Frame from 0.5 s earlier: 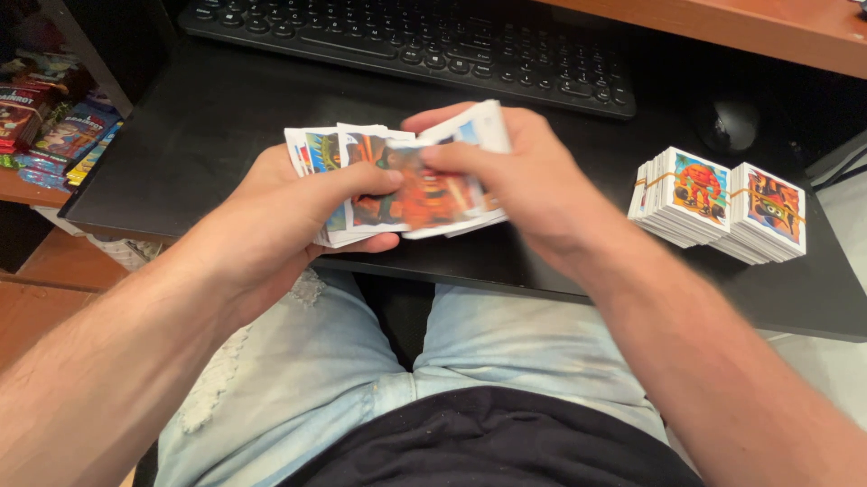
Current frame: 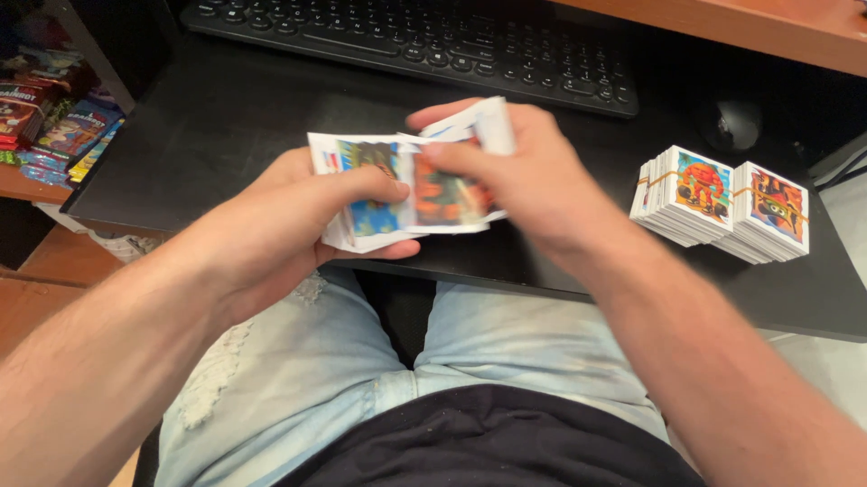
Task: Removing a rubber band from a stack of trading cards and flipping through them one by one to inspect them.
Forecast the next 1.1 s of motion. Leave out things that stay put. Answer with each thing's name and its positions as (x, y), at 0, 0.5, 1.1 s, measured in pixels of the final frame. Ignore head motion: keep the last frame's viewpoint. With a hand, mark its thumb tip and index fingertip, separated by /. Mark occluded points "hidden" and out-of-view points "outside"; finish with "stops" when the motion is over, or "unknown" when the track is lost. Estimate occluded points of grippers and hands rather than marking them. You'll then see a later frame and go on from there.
left hand: (410, 191)/(436, 172) (432, 196)/(443, 170) (419, 184)/(428, 168)
right hand: (422, 155)/(412, 127) (404, 160)/(393, 149) (419, 156)/(405, 129)

